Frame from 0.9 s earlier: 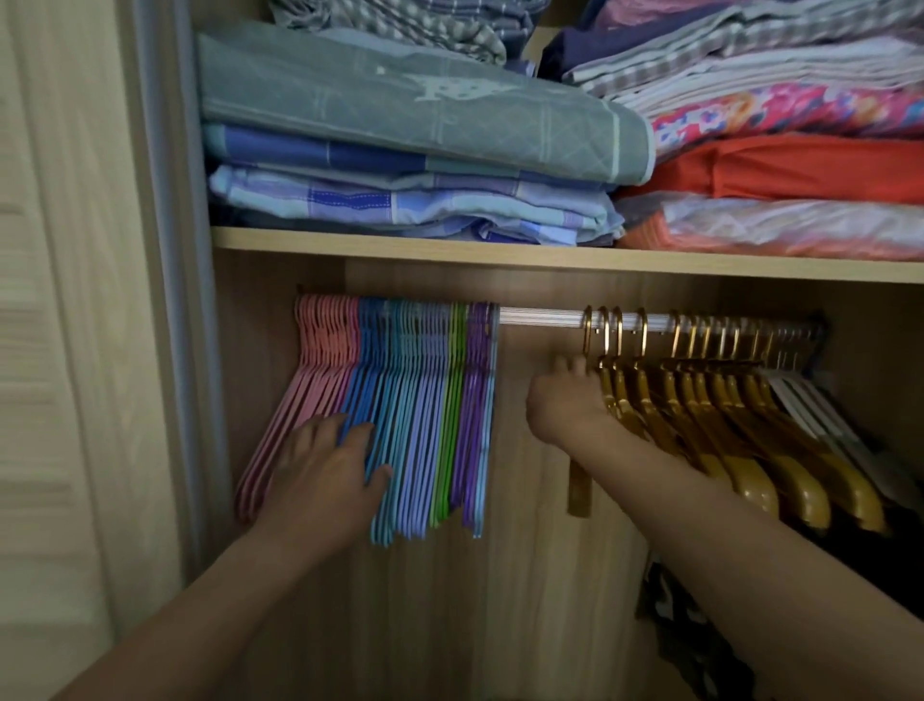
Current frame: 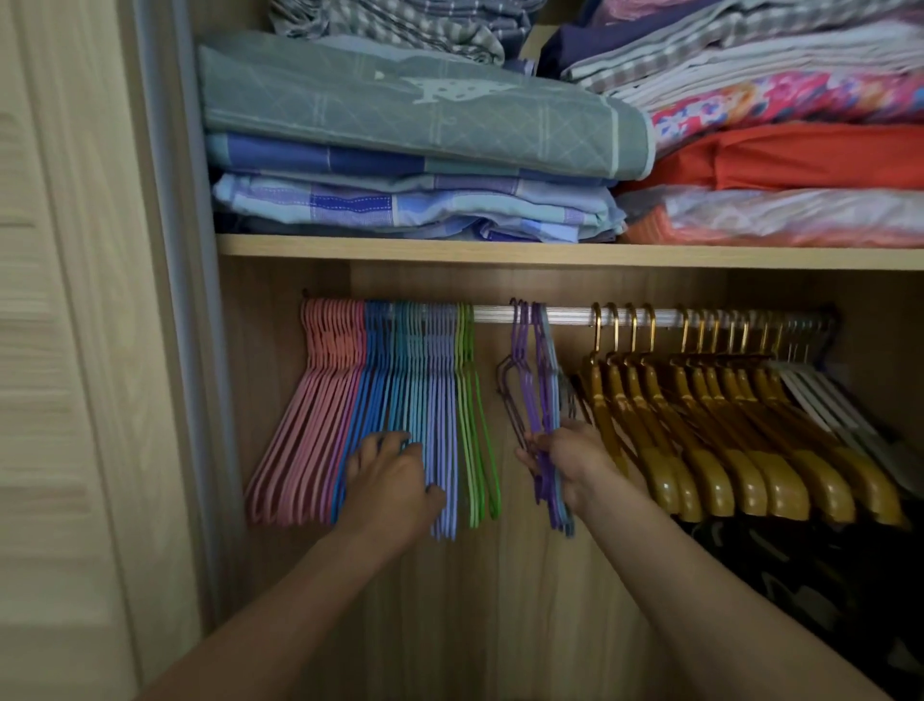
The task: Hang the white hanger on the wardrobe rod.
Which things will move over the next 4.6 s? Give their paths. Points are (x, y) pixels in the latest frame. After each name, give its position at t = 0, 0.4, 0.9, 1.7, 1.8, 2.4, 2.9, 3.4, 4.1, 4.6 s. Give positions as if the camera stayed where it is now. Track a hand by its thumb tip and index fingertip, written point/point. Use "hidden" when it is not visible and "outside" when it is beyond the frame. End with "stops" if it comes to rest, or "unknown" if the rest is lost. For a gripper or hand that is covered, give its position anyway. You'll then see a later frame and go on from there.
bunch of colorful thin hangers: (404, 412) (414, 410) (417, 410) (439, 412) (438, 410) (448, 411) (446, 413) (436, 409) stops
left hand: (438, 481)/(420, 445) (471, 481)/(449, 477) (428, 441)/(386, 396) (380, 446)/(344, 400) (362, 456)/(347, 408) (366, 470)/(314, 409) (394, 425)/(380, 403) (390, 433)/(376, 392) (472, 440)/(453, 394) (454, 461)/(432, 410)
right hand: (533, 444)/(536, 425) (542, 435)/(543, 388) (526, 415)/(535, 370) (509, 429)/(521, 403) (508, 430)/(515, 399) (507, 433)/(522, 403) (503, 426)/(519, 401) (558, 451)/(574, 409) (499, 464)/(507, 419) (486, 416)/(505, 388)

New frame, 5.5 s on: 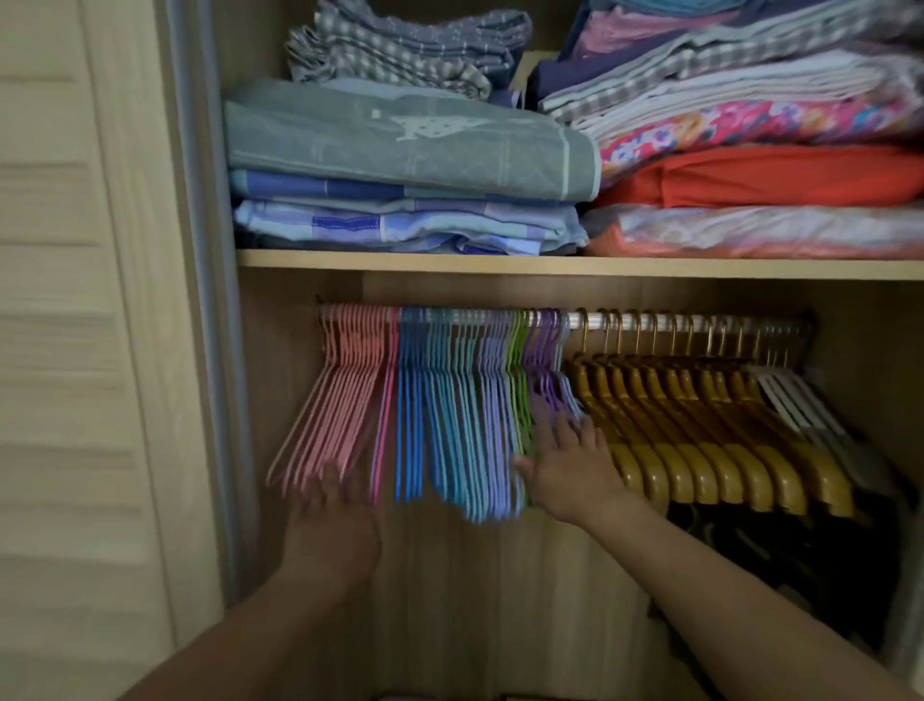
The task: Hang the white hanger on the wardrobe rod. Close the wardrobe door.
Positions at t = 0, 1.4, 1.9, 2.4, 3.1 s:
bunch of colorful thin hangers: (437, 408) (461, 409) (461, 409) hidden hidden
slatted wooden sliding wardrobe door: (90, 369) outside (112, 388) (493, 395) (579, 384)
left hand: (369, 520)/(347, 498) (210, 427)/(151, 454) (373, 441)/(310, 451) (664, 529)/(658, 491) (774, 525)/(768, 502)
right hand: (518, 447)/(541, 413) (622, 510)/(610, 503) (641, 526)/(630, 512) (700, 527)/(719, 444) outside

